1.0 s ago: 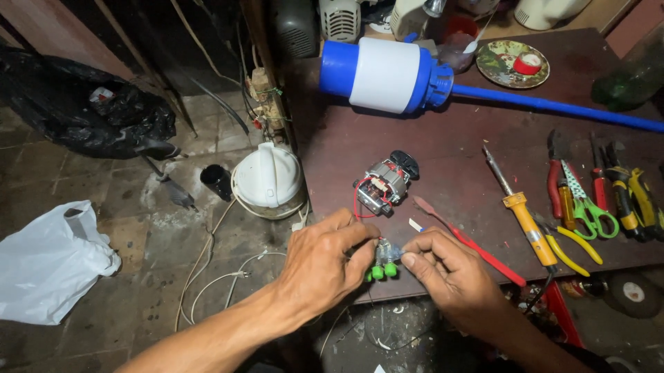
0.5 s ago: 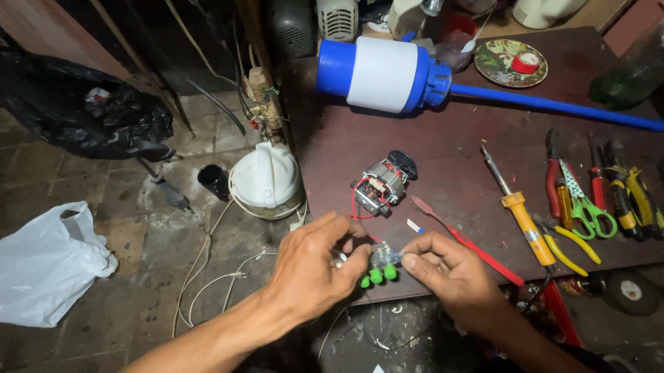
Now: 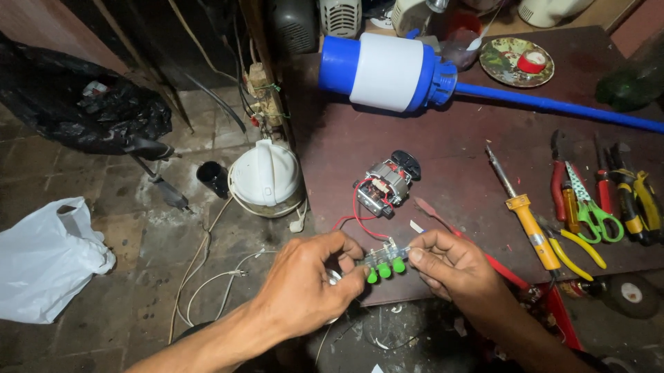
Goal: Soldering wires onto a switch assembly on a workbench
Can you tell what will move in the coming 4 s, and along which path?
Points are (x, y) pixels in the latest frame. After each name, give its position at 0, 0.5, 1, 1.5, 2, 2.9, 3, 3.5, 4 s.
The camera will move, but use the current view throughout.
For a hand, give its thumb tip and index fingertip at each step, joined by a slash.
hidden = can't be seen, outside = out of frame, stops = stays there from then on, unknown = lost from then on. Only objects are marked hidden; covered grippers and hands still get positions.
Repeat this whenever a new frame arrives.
switch assembly with green buttons: (381, 261) (376, 270) (376, 268) (375, 268) (371, 261) (314, 258) (315, 258) (323, 264) (335, 270)
white solder wire spool: (332, 285) (321, 296) (320, 290) hidden hidden (282, 298) (281, 299) (286, 296) (300, 290)
left hand: (362, 271)/(356, 268) (357, 259)/(349, 271) (354, 244)/(341, 262) (367, 294)/(348, 270) (373, 276)/(359, 265) (320, 269)/(314, 259) (319, 271)/(313, 261) (329, 277)/(329, 266) (340, 283)/(344, 264)
right hand: (413, 255)/(409, 257) (419, 273)/(410, 269) (420, 277)/(416, 268) (411, 272)/(410, 270) (397, 279)/(393, 270) (412, 289)/(405, 276) stops

